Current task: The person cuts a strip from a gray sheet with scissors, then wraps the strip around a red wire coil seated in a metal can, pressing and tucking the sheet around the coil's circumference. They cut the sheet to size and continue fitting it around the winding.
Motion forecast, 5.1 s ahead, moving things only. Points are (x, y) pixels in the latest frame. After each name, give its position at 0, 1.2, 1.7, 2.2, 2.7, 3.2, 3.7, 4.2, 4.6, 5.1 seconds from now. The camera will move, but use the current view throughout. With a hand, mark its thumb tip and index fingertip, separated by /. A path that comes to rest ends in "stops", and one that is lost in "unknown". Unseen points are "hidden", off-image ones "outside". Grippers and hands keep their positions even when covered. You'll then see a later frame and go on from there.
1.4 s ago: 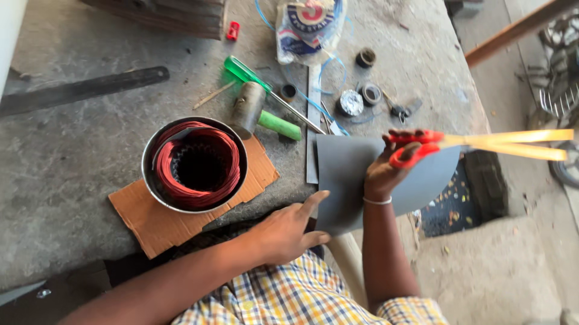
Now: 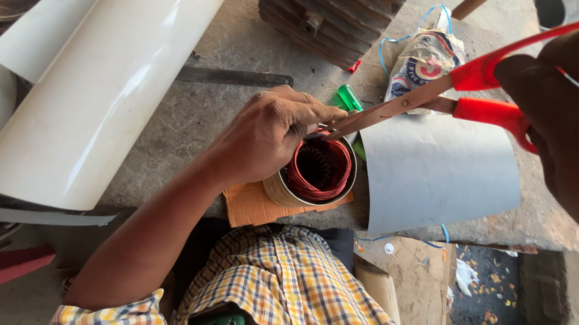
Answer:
red-handled scissors: (439, 95) (409, 103) (392, 95) (384, 94) (401, 101) (497, 110) (411, 148) (408, 152) (405, 149) (408, 155)
left hand: (314, 134)/(344, 115) (307, 136)/(330, 120) (324, 156)/(327, 119) (322, 142)/(311, 128) (307, 137)/(318, 127) (287, 133)/(295, 122) (343, 108)/(351, 90) (427, 101)/(452, 47) (378, 136)/(390, 85) (378, 268)/(394, 245)
right hand: (510, 103)/(499, 75) (482, 122)/(483, 85) (491, 118)/(505, 74) (487, 147)/(505, 121) (497, 133)/(502, 104) (494, 141)/(499, 123) (430, 173)/(431, 168) (425, 179)/(421, 167) (426, 178)/(425, 168) (426, 193)/(428, 177)

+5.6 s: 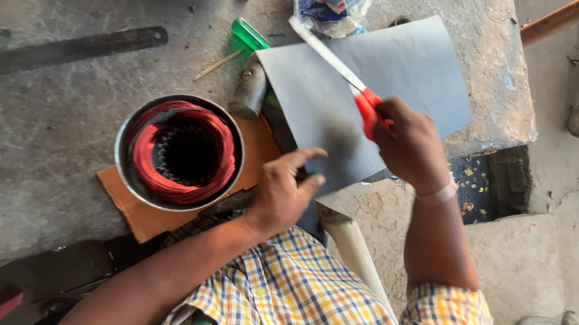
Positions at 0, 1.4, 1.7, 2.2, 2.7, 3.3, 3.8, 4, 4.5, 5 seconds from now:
red-handled scissors: (356, 88) (325, 222) (326, 223) (333, 207) (331, 207) (337, 207) (335, 206) (338, 211) (389, 118) (356, 111)
large gray sheet: (366, 101) (365, 96) (365, 97) (365, 113) (357, 110) (356, 110) (353, 110) (350, 105) stops
left hand: (325, 178)/(323, 151) (308, 166)/(302, 119) (308, 167)/(302, 119) (312, 169)/(304, 123) (315, 169)/(306, 123) (311, 157)/(299, 116) (309, 158)/(300, 118) (309, 154)/(296, 109) (305, 150)/(267, 103) (305, 150)/(287, 127)
right hand: (376, 126)/(378, 115) (340, 256)/(323, 256) (340, 257)/(324, 258) (352, 239)/(329, 238) (341, 240)/(329, 242) (360, 238)/(333, 239) (342, 230)/(331, 234) (376, 253)/(343, 241) (412, 145)/(413, 114) (388, 132)/(387, 102)

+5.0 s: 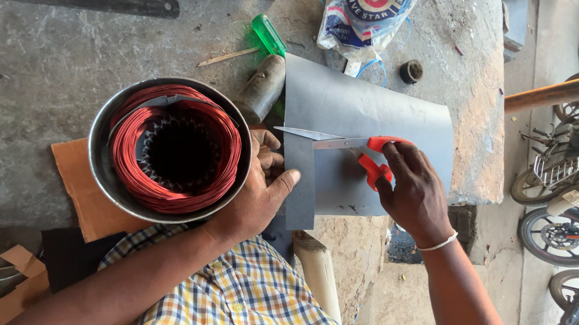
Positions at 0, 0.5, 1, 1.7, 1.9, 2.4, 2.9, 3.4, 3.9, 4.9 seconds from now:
red-handled scissors: (353, 145) (353, 143) (407, 117) (343, 55) stops
large gray sheet: (366, 147) (366, 149) (382, 115) stops
gray strip: (299, 185) (300, 184) (298, 207) (274, 264) (264, 249) (273, 109) outside (333, 57) (339, 28) (293, 96)
metal can with red wire coil: (170, 150) (170, 150) (170, 150) (170, 150) (170, 150) (170, 150) (184, 127) (162, 113) (99, 92) (48, 93)
left hand: (295, 175)/(280, 145) (296, 175)/(279, 144) (299, 203)/(304, 194) (237, 285)/(260, 277) (241, 278)/(244, 234) (152, 1)/outside (165, 165)/(144, 93) (6, 37)/(145, 27) (28, 127)/(97, 43) (0, 73)/(68, 44)
right hand: (379, 173)/(384, 144) (381, 169)/(382, 143) (397, 156)/(397, 136) (397, 87)/(389, 55) (332, 207)/(328, 163) (259, 40)/outside outside (301, 80)/(297, 59) (299, 54)/(297, 38) (277, 119)/(288, 114)

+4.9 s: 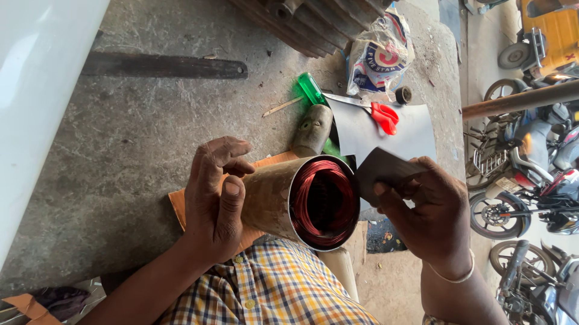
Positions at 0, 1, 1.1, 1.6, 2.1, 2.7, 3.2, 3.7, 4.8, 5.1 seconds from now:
gray strip: (389, 172) (396, 179) (397, 177) (364, 161) (326, 159) (323, 151) (323, 157) (320, 156) (313, 166) (300, 167)
metal can with red wire coil: (299, 200) (298, 201) (297, 202) (304, 202) (332, 207) (327, 197) (330, 198) (319, 194) (349, 206) (317, 197)
left hand: (235, 180)/(246, 146) (238, 175)/(246, 154) (243, 173)/(248, 159) (253, 178)/(258, 153) (308, 220)/(289, 168) (313, 201)/(280, 170) (340, 221)/(301, 166) (331, 217)/(302, 167) (337, 235)/(292, 183) (285, 189)/(272, 175)
right hand: (377, 185)/(387, 183) (384, 186)/(385, 181) (381, 187)/(380, 181) (366, 181)/(365, 168) (352, 183)/(343, 169) (353, 176)/(351, 162) (355, 173)/(350, 164) (352, 178)/(349, 169) (332, 175)/(328, 167) (329, 172)/(325, 165)

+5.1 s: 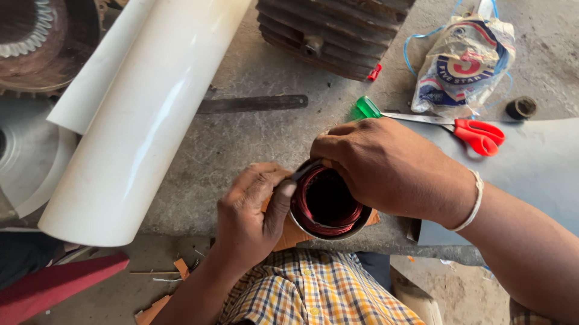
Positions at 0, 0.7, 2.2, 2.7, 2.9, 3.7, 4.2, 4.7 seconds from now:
gray strip: (308, 167) (366, 141) (306, 166) (300, 172) (313, 173) (364, 176) (347, 157) (344, 164)
left hand: (290, 184)/(290, 174) (288, 202)/(284, 184) (267, 196)/(268, 186) (279, 181)/(276, 174) (273, 181)/(274, 172) (269, 130)/(306, 131) (294, 154)/(302, 129) (316, 178)/(321, 159)
right hand: (326, 171)/(326, 165) (388, 138)/(364, 130) (337, 168)/(325, 161) (330, 172)/(330, 166) (313, 174)/(321, 179) (535, 181)/(492, 156) (405, 149)/(384, 147) (347, 201)/(355, 176)

